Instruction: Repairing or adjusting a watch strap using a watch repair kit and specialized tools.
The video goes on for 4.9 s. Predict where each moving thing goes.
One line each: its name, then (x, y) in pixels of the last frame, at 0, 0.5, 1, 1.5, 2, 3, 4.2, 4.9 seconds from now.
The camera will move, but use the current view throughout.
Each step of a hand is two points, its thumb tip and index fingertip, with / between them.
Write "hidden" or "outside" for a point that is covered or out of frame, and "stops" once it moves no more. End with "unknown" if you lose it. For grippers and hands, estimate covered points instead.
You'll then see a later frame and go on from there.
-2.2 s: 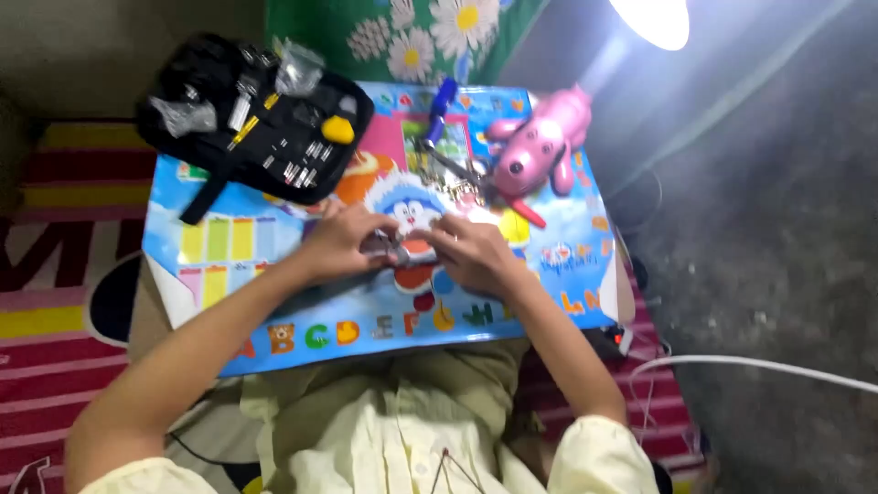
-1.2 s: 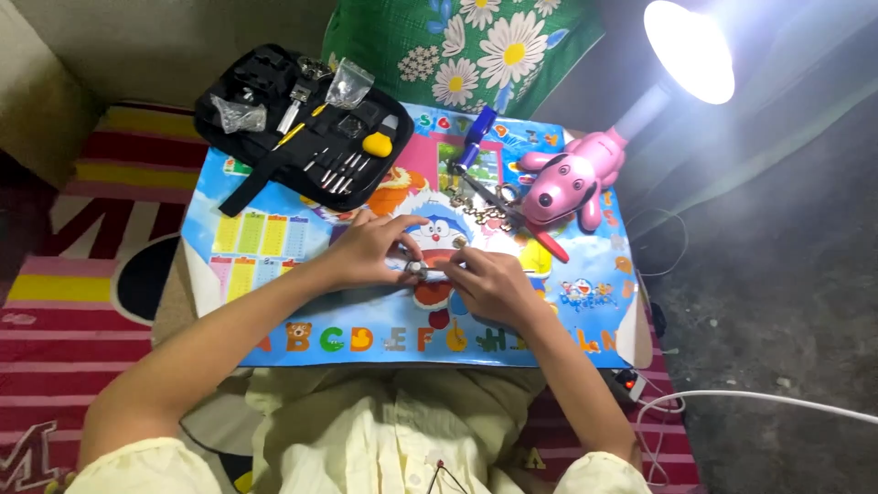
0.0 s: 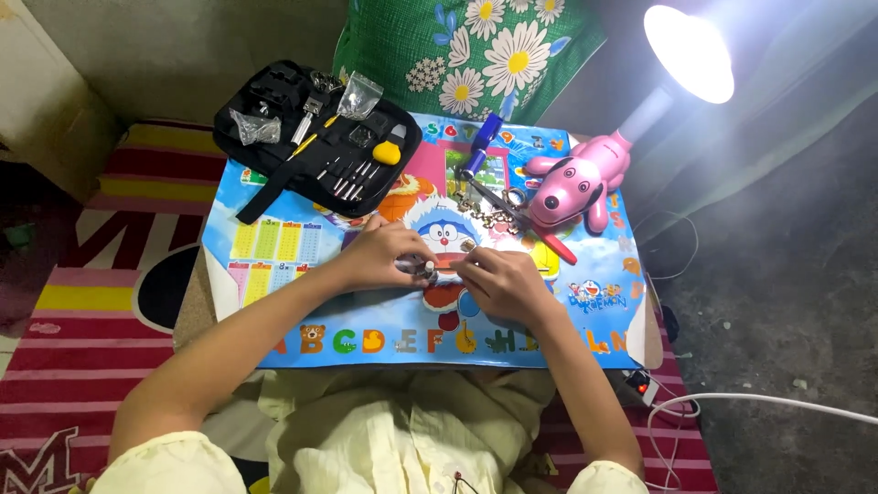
left hand: (428, 285)/(431, 263) (427, 286)/(427, 267) (425, 287)/(427, 264) (424, 283)/(428, 263) (427, 285)/(419, 264) (424, 282)/(413, 269) (425, 288)/(439, 221) (429, 291)/(424, 263)
right hand: (459, 275)/(459, 271) (457, 274)/(458, 272) (460, 259)/(457, 262) (459, 260)/(452, 264) (462, 256)/(452, 259) (454, 271)/(451, 269) (458, 270)/(450, 266) (460, 270)/(444, 261)

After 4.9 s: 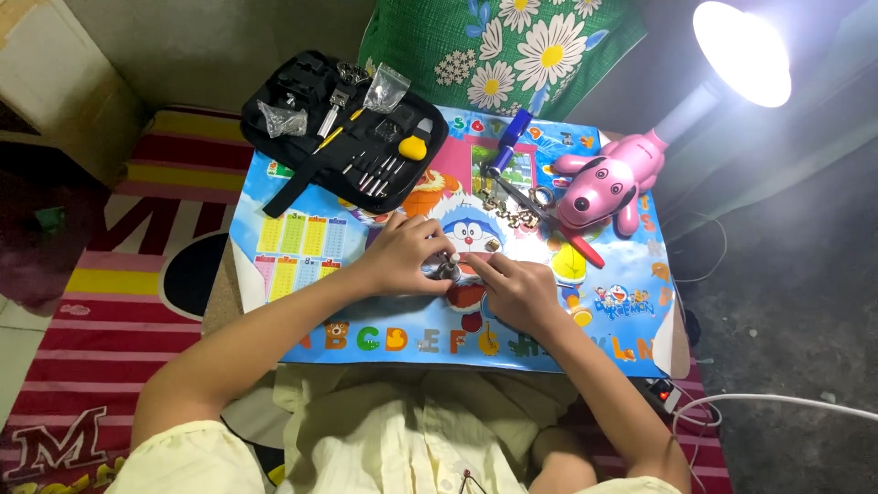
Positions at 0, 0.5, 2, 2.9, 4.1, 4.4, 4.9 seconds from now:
right hand: (486, 266)/(470, 257) (487, 265)/(472, 254) (485, 269)/(472, 261) (484, 266)/(467, 254) (484, 266)/(467, 253) (482, 267)/(460, 251) (531, 126)/(536, 123)

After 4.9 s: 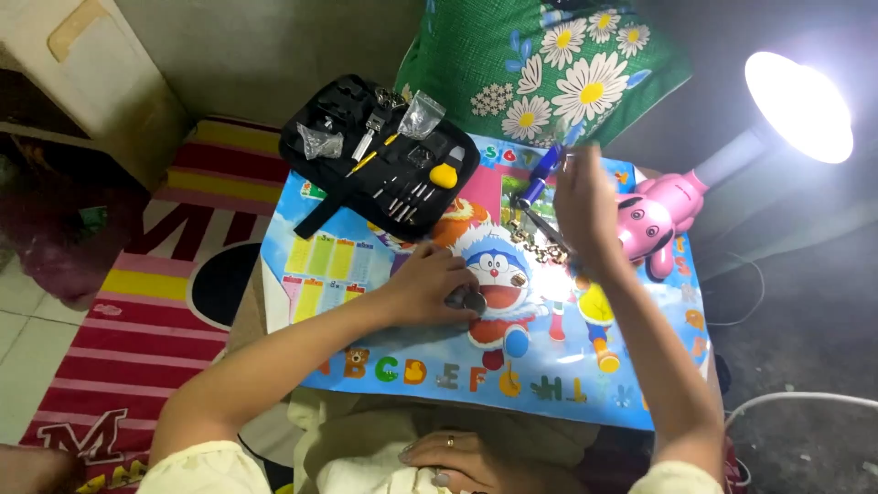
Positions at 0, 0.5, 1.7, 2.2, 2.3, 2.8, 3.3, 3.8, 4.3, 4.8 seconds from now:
thin metal watch tool: hidden hidden hidden hidden hidden hidden hidden (492, 299) (489, 316) (493, 311)
right hand: (566, 163)/(572, 160) outside (590, 99)/(592, 102) outside outside (564, 268)/(548, 266) (492, 294)/(492, 300) (498, 303)/(492, 299) (500, 319)/(502, 322) (501, 316)/(498, 310)

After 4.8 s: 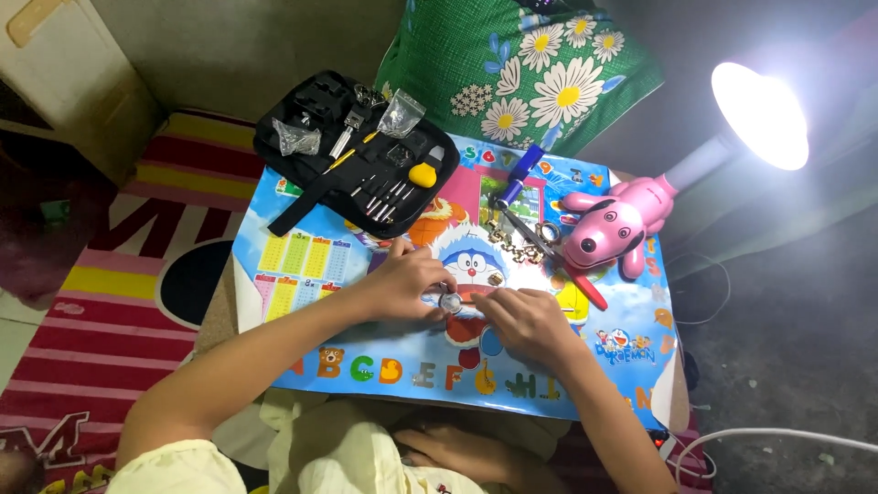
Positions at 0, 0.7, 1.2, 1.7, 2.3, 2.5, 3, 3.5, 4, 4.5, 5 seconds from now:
right hand: (479, 307)/(477, 302) (481, 303)/(472, 296) (483, 297)/(472, 291) (494, 296)/(482, 291) (482, 304)/(473, 298) stops

